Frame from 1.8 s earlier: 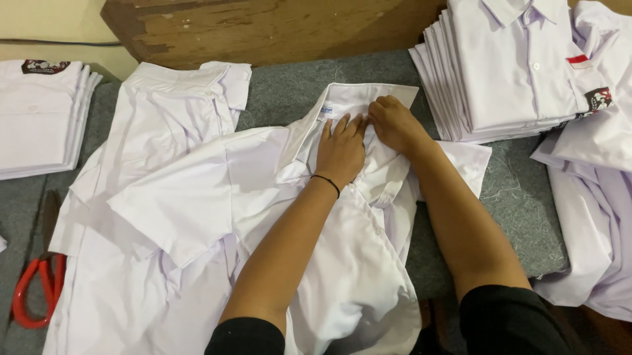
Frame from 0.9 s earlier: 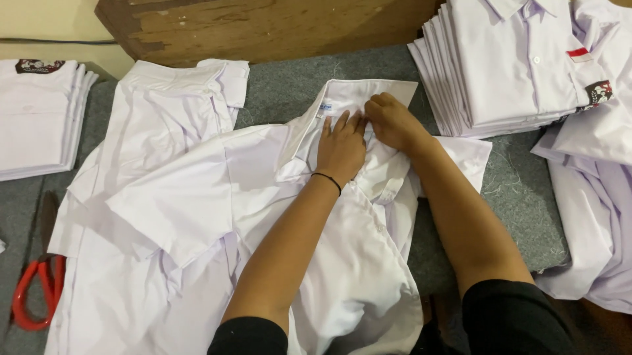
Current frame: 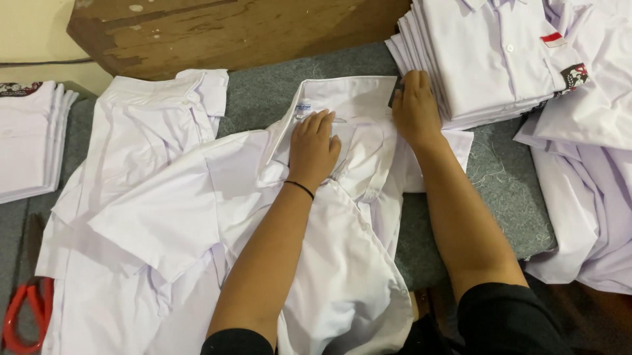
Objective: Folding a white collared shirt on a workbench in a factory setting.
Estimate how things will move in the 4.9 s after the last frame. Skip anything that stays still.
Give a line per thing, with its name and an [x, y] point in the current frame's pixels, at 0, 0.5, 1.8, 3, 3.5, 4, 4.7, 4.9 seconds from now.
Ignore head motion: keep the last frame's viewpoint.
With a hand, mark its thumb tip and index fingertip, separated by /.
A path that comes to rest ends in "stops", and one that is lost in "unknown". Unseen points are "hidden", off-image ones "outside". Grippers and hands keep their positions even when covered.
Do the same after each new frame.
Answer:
white short-sleeved collared shirt: [286, 212] [293, 208] [302, 227] [313, 248] [287, 273] [288, 259] [280, 249] [279, 247]
left hand: [334, 139]/[333, 114] [312, 130]/[309, 101] [269, 226]/[252, 239] [229, 280]/[205, 250] [28, 317]/outside [341, 281]/[346, 248] [361, 302]/[364, 295] [342, 293]/[351, 287]
right hand: [401, 93]/[406, 87] [369, 123]/[388, 109] [432, 132]/[427, 140] [461, 196]/[457, 180] [460, 181]/[467, 173] [385, 224]/[377, 216] [341, 173]/[344, 175] [344, 161]/[344, 162]

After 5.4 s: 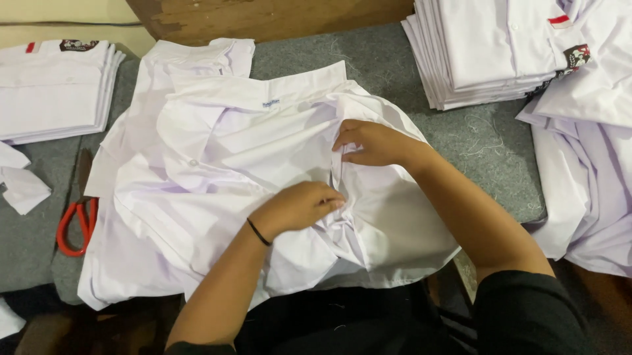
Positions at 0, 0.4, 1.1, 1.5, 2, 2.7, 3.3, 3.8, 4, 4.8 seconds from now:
left hand: [340, 204]/[344, 204] [334, 149]/[329, 148] [339, 142]/[335, 127] [337, 140]/[334, 124] [337, 140]/[331, 120] [335, 140]/[330, 124] [338, 141]/[331, 126] [337, 140]/[329, 126] [337, 140]/[329, 125] [340, 152]/[329, 128]
right hand: [345, 158]/[334, 148] [345, 147]/[339, 146] [355, 119]/[354, 119] [365, 146]/[367, 145] [341, 128]/[335, 126] [345, 131]/[345, 134] [343, 134]/[347, 139] [345, 137]/[347, 142] [345, 138]/[345, 143] [403, 83]/[398, 84]

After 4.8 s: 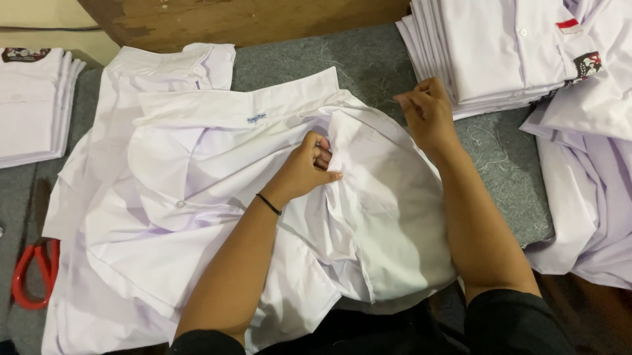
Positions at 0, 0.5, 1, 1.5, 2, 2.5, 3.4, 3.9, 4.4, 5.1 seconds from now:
left hand: [338, 178]/[324, 149] [338, 176]/[329, 148] [338, 179]/[328, 151] [363, 131]/[359, 105] [355, 131]/[353, 125] [355, 128]/[352, 132] [348, 136]/[346, 137] [347, 137]/[344, 138] [347, 139]/[344, 139] [360, 132]/[367, 121]
right hand: [405, 99]/[399, 99] [394, 109]/[391, 96] [383, 111]/[386, 104] [370, 124]/[366, 125] [372, 124]/[368, 130] [366, 130]/[365, 130] [356, 131]/[361, 138] [357, 137]/[362, 142] [360, 139]/[361, 145] [387, 112]/[383, 115]

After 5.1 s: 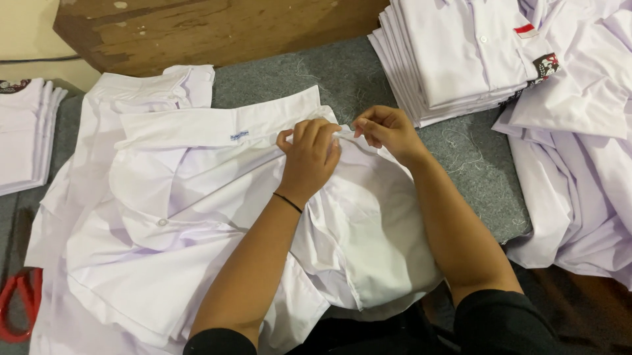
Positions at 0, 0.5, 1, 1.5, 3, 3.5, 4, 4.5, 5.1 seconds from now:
white short-sleeved collared shirt: [255, 211] [255, 209] [256, 210] [255, 211] [259, 213] [258, 214] [258, 214] [258, 215] [272, 214]
left hand: [335, 142]/[340, 131] [351, 151]/[349, 145] [345, 151]/[344, 147] [347, 155]/[344, 150] [344, 159]/[350, 156] [346, 159]/[348, 158] [349, 157]/[350, 150] [314, 125]/[313, 107] [268, 95]/[255, 99]
right hand: [360, 121]/[356, 124] [364, 151]/[367, 149] [345, 147]/[343, 145] [358, 148]/[360, 150] [357, 150]/[356, 149] [367, 138]/[371, 139] [381, 117]/[385, 99] [384, 146]/[383, 147] [426, 163]/[424, 163]

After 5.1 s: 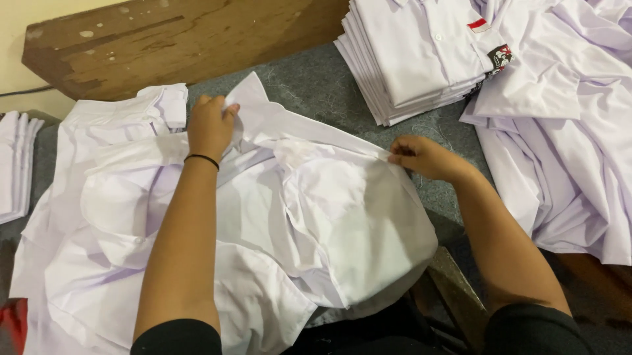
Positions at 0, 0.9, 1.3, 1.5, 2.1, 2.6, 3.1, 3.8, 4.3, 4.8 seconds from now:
white short-sleeved collared shirt: [249, 222] [234, 212] [235, 212] [237, 212] [235, 214] [238, 215] stops
left hand: [236, 107]/[224, 112] [305, 166]/[306, 155] [303, 166]/[306, 153] [303, 166]/[306, 154] [300, 166]/[304, 153] [299, 164]/[305, 152] [297, 162]/[304, 151] [301, 167]/[311, 147] [372, 201]/[368, 173] [370, 197]/[365, 173]
right hand: [392, 159]/[392, 159] [329, 138]/[327, 131] [300, 136]/[299, 133] [303, 127]/[302, 126] [347, 114]/[349, 126] [373, 159]/[371, 146] [410, 188]/[410, 197] [422, 185]/[419, 175] [382, 165]/[387, 164] [340, 148]/[347, 144]

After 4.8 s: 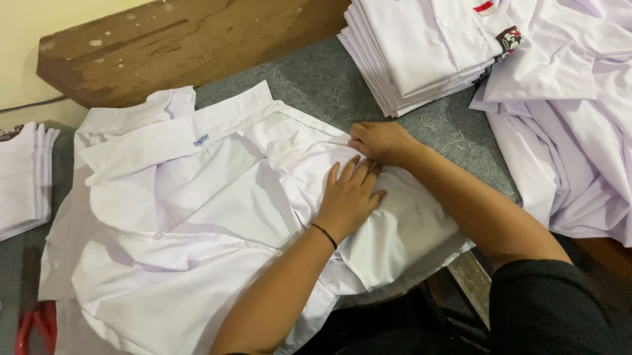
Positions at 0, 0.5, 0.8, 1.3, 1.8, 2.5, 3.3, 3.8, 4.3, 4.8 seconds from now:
white short-sleeved collared shirt: [257, 215] [254, 213] [254, 214] [246, 216] [245, 221] [258, 214] [259, 218] [261, 219] [259, 220] [266, 225]
left hand: [384, 190]/[378, 166] [381, 192]/[376, 169] [379, 195]/[374, 173] [376, 195]/[371, 177] [368, 200]/[363, 185] [379, 196]/[372, 173] [379, 195]/[378, 173] [410, 219]/[416, 197] [339, 185]/[345, 170] [295, 173]/[268, 152]
right hand: [351, 143]/[358, 138] [332, 123]/[338, 122] [311, 128]/[315, 121] [286, 108]/[289, 108] [285, 99]/[290, 101] [380, 167]/[385, 159] [416, 173]/[421, 172] [440, 205]/[450, 205] [447, 213]/[454, 208] [457, 138]/[463, 137]

